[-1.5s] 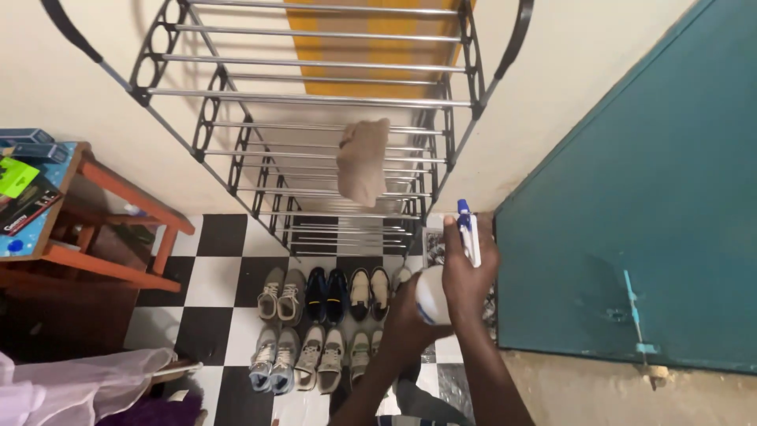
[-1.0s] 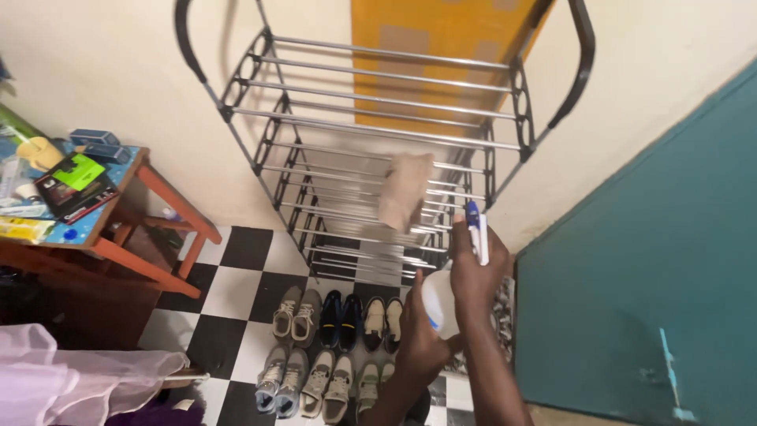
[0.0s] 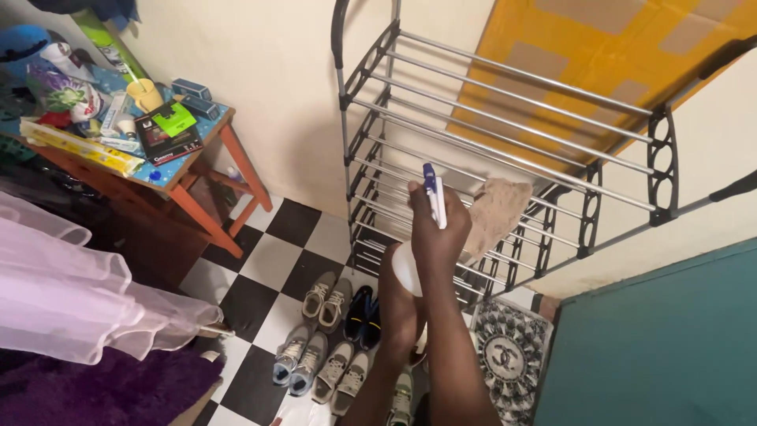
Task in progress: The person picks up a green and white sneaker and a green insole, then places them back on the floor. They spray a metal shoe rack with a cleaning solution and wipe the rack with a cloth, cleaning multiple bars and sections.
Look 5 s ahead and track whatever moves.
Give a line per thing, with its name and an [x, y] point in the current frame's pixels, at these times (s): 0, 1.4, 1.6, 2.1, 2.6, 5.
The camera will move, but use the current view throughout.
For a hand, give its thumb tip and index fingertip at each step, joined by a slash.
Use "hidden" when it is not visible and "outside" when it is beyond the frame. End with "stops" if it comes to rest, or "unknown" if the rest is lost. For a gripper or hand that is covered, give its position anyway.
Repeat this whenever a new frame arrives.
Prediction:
white spray bottle with blue nozzle: [415, 251] [523, 333] [529, 341] [512, 358] [460, 326] [491, 338]
left hand: [440, 277]/[413, 247] [541, 374]/[501, 314] [543, 387]/[504, 323] [525, 405]/[495, 349] [484, 363]/[444, 320] unknown
right hand: [417, 185]/[418, 198] [558, 274]/[552, 286] [563, 280]/[562, 287] [535, 301]/[532, 307] [469, 266]/[467, 282] [502, 304]/[504, 307]

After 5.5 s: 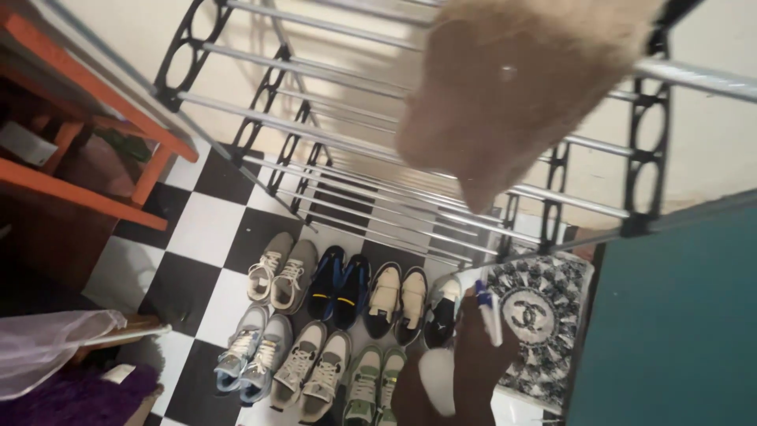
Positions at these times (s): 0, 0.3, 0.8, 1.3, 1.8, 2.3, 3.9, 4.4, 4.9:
white spray bottle with blue nozzle: [450, 364] [376, 334] [313, 309] [372, 330] [438, 351] [421, 353] [484, 375] outside outside
right hand: [467, 296]/[460, 308] [381, 266]/[383, 263] [300, 243]/[308, 251] [381, 277]/[386, 273] [469, 296]/[468, 305] [451, 320]/[441, 315] [515, 329]/[507, 339] [540, 397]/[530, 405] outside

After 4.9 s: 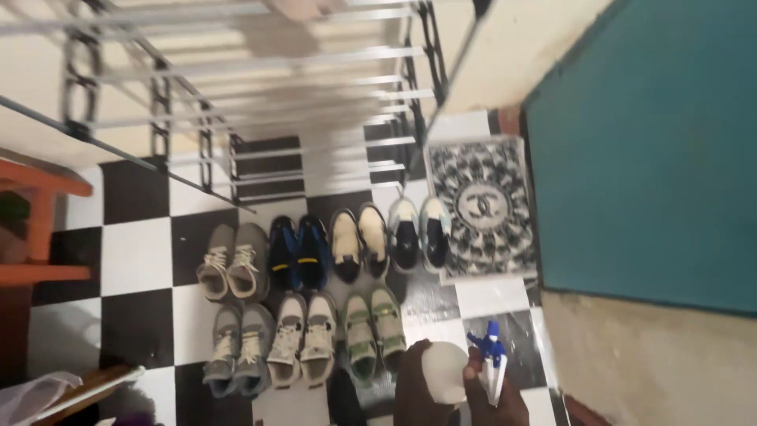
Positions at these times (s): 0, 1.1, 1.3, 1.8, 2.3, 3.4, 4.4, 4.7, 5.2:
white spray bottle with blue nozzle: [459, 368] [468, 320] [464, 310] [477, 306] [477, 306] hidden hidden hidden hidden
beige cleaning cloth: [302, 7] [302, 7] [302, 7] [302, 7] [302, 7] [302, 7] outside outside outside
left hand: [458, 421]/[429, 371] [475, 343]/[476, 331] [475, 335]/[478, 326] [477, 325]/[485, 330] [409, 337]/[423, 318] [204, 177]/[238, 153] outside outside unknown
right hand: [474, 370]/[478, 356] [476, 332]/[470, 330] [472, 319]/[468, 322] [481, 312]/[472, 311] [505, 347]/[477, 324] [420, 268]/[366, 226] outside outside outside

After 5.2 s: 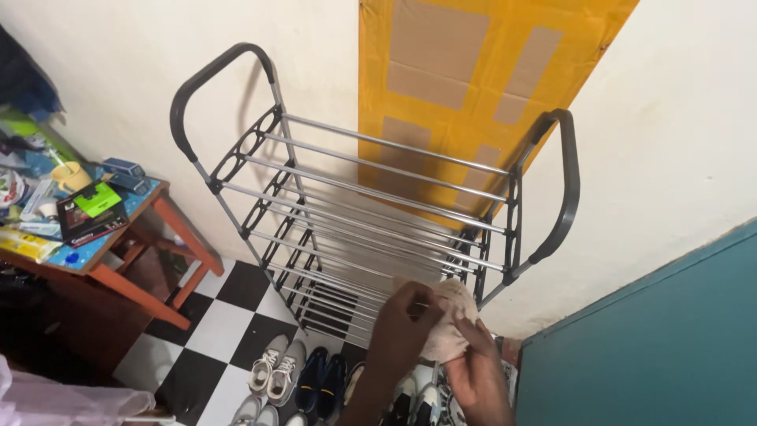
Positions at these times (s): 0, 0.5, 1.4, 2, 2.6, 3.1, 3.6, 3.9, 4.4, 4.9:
beige cleaning cloth: [447, 317] [483, 268] [467, 249] [464, 250] [436, 250] [299, 213] [412, 237] [299, 205] [360, 237] [315, 186]
left hand: [444, 309]/[435, 306] [319, 195]/[319, 193] [299, 196]/[303, 184] [233, 194]/[223, 188] [209, 183]/[234, 194] [226, 183]/[262, 194] [235, 198]/[264, 212] [225, 189]/[270, 198] [237, 184]/[248, 177] [240, 161]/[260, 172]
right hand: [466, 316]/[457, 304] [474, 272]/[463, 263] [448, 246]/[453, 251] [434, 238]/[441, 243] [408, 233]/[414, 236] [274, 213]/[279, 206] [388, 226]/[390, 233] [273, 216]/[279, 225] [331, 245]/[332, 236] [271, 197]/[285, 196]

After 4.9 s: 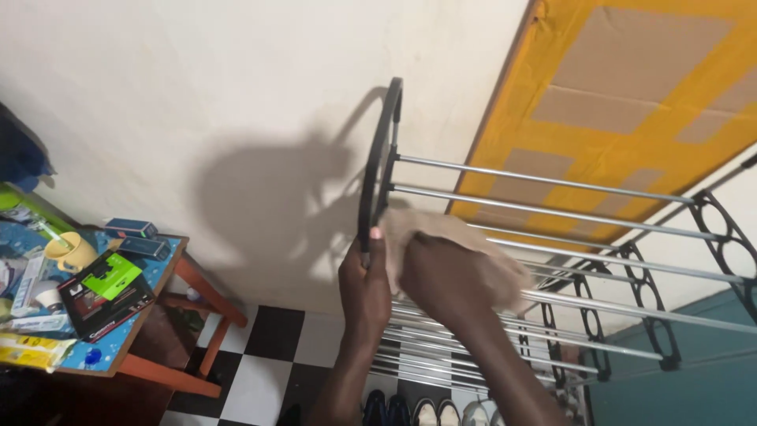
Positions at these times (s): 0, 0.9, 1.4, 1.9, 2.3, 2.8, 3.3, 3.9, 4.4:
beige cleaning cloth: [455, 246] [581, 263] [463, 249] [671, 301] [744, 245] [589, 250] [429, 229] [415, 200] [535, 208]
left hand: [376, 230]/[380, 235] [373, 232]/[368, 210] [377, 234]/[370, 212] [376, 234]/[376, 213] [376, 236]/[372, 214] [374, 237]/[371, 217] [380, 238]/[373, 217] [379, 239]/[378, 216] [381, 245]/[388, 220]
right hand: [407, 268]/[417, 262] [578, 255]/[587, 270] [497, 257]/[477, 237] [701, 280]/[673, 269] outside [584, 245]/[586, 216] [407, 195]/[409, 189] [412, 176]/[420, 149] [523, 197]/[521, 180]

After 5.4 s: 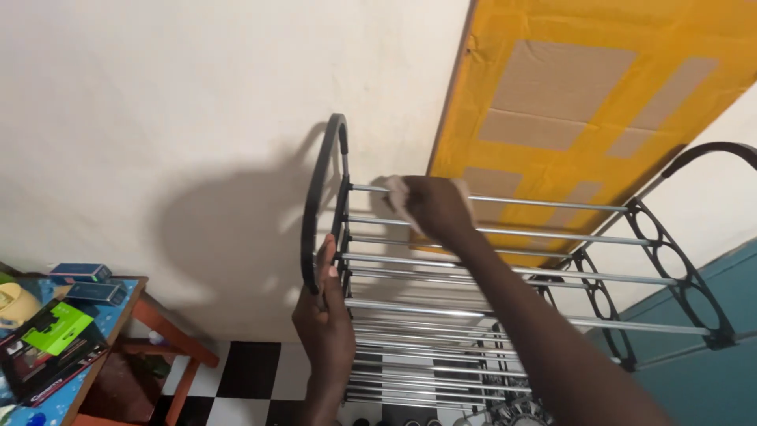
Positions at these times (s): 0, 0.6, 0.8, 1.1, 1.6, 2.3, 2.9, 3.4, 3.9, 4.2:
beige cleaning cloth: [414, 201] [380, 189] [355, 209] [449, 237] [387, 234] [397, 273] [660, 304] [625, 396] [498, 365] [406, 345]
left hand: [329, 271]/[327, 243] [328, 271]/[331, 243] [325, 271]/[325, 243] [333, 275]/[332, 246] [334, 271]/[338, 254] [344, 280]/[339, 258] [348, 272]/[345, 246] [351, 334]/[336, 308] [326, 338]/[350, 314] [324, 336]/[348, 309]
right hand: [391, 197]/[398, 195] [352, 194]/[357, 178] [369, 218]/[357, 195] [467, 250]/[457, 253] [380, 238]/[384, 209] [398, 321]/[381, 294] [655, 350]/[654, 355] [643, 382]/[639, 361] [442, 364]/[438, 344] [358, 359]/[354, 324]

